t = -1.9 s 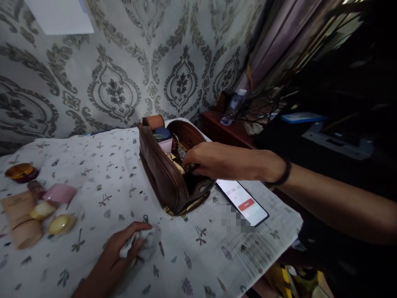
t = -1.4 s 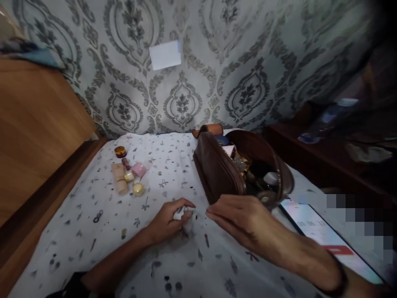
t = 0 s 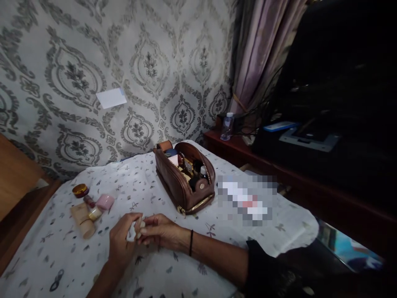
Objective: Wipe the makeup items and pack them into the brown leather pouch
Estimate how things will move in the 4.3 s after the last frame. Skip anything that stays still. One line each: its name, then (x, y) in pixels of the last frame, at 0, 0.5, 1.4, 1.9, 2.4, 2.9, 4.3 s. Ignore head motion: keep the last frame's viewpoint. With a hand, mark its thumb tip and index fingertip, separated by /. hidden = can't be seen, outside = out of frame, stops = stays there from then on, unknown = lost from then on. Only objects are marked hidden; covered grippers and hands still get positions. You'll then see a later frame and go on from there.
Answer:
small jar with pale yellow lid: (141, 227) (144, 215) (143, 219) (143, 222) (144, 223) (142, 219) (144, 224)
left hand: (138, 223)/(143, 218) (140, 223)/(141, 207) (148, 227)/(139, 206) (144, 227)/(142, 210) (143, 228)/(144, 214) (144, 225)/(141, 211) (141, 224)/(144, 219)
right hand: (140, 233)/(135, 231) (142, 223)/(142, 214) (143, 220)/(140, 217) (143, 219)/(139, 220) (145, 216)/(144, 220) (145, 217)/(142, 219) (142, 215)/(141, 224)

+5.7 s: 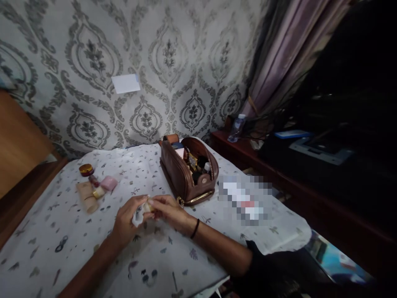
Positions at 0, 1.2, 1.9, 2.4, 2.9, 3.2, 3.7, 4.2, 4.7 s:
white tissue wipe: (138, 216) hidden (187, 164) stops
small jar with pale yellow lid: (148, 208) (192, 160) (191, 163) (196, 154) (195, 143) hidden hidden hidden hidden
right hand: (149, 200)/(148, 209) (204, 156)/(202, 155) (203, 157)/(203, 161) (202, 149)/(198, 146) (198, 141)/(194, 136) (191, 141)/(187, 141) (188, 145)/(189, 147) (188, 145)/(189, 147) (186, 143)/(186, 145)

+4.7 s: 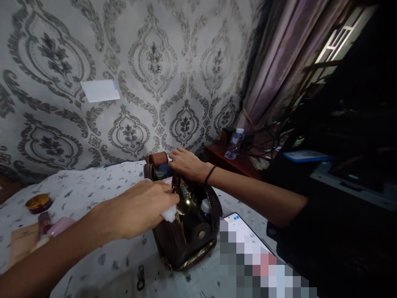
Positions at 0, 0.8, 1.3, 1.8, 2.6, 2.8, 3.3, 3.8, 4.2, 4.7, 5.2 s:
white tissue wipe: (169, 214) (14, 200) (51, 219) (70, 229) outside outside (84, 274) (81, 268) (76, 268) (87, 291) (78, 280)
pink cosmetic jar: (61, 226) (61, 226) (61, 226) (83, 236) (123, 254) (122, 256) (117, 260) (112, 267) (108, 277) (122, 254) (113, 265)
left hand: (154, 207)/(168, 214) (41, 185)/(59, 177) (41, 219)/(44, 204) (74, 231)/(81, 220) (105, 286)/(115, 246) outside/(127, 256) (94, 258)/(111, 242) (96, 260)/(104, 248) (82, 258)/(104, 252) (94, 287)/(106, 240) (87, 285)/(94, 248)
right hand: (174, 166)/(174, 168) (168, 175)/(168, 177) outside outside/(94, 276) (97, 294)/(109, 257) (112, 289)/(110, 276) outside/(110, 256) outside/(101, 254) outside/(92, 269) (95, 290)/(111, 252) (105, 278)/(109, 259)

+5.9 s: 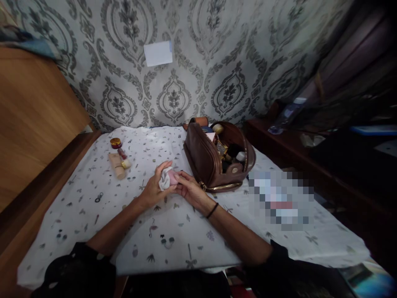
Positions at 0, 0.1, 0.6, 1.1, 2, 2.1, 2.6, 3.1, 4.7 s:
white tissue wipe: (164, 179) (164, 181) (165, 182) (163, 180) (164, 186) (166, 189) (163, 185) (165, 185) hidden
pink cosmetic jar: (173, 178) (174, 178) (173, 180) (172, 183) (173, 181) (174, 181) (171, 181) (174, 184) (196, 169)
left hand: (175, 186)/(168, 161) (174, 185)/(173, 166) (169, 181)/(175, 166) (171, 179)/(172, 167) (171, 183)/(176, 172) stops
right hand: (175, 175)/(175, 176) (175, 175)/(174, 175) (174, 174)/(172, 172) (173, 174)/(172, 179) (174, 171)/(170, 178) (175, 170)/(171, 177) (173, 175)/(174, 181) (174, 175)/(173, 176) (200, 189)/(196, 158)

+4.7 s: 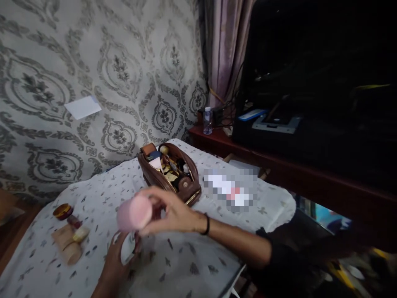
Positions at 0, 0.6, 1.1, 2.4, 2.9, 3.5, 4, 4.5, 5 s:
white tissue wipe: hidden (134, 243) (135, 246) (137, 246) (138, 247) (128, 239) (30, 213) (66, 209) (91, 211)
pink cosmetic jar: (135, 214) (165, 155) (165, 162) (165, 163) (169, 169) stops
dark red jar with gold lid: (63, 212) (63, 212) (63, 212) (63, 212) (63, 212) (63, 212) (63, 212) (69, 215) (100, 204)
right hand: (141, 237)/(135, 199) (164, 158)/(167, 152) (167, 162)/(165, 157) (165, 164)/(167, 161) (173, 173)/(169, 166) (165, 153)/(166, 156) (140, 242)/(158, 241) (140, 253)/(154, 249) (137, 244)/(134, 229)

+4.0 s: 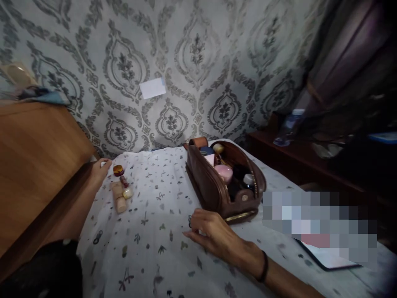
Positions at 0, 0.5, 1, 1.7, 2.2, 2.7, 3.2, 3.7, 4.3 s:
white tissue wipe: (103, 164) (121, 171) (140, 181) (162, 231) (162, 232) (164, 227) (173, 242) (170, 239) (163, 243)
dark red jar with gold lid: (118, 171) (122, 175) (147, 177) (173, 222) (169, 238) (172, 222) (171, 225) (162, 224) (173, 236)
left hand: (112, 160)/(112, 163) (127, 168)/(123, 169) (152, 178)/(148, 176) (169, 221)/(169, 204) (167, 209)/(171, 206) (160, 207)/(167, 204) (176, 231)/(172, 214) (171, 231)/(170, 215) (163, 220)/(160, 234)
right hand: (182, 232)/(198, 241) (173, 239)/(187, 243) (173, 229)/(172, 214) (169, 232)/(169, 214) (166, 243)/(160, 220) (165, 236)/(166, 212) (168, 241)/(165, 219) (169, 234)/(166, 216) (170, 258)/(167, 233)

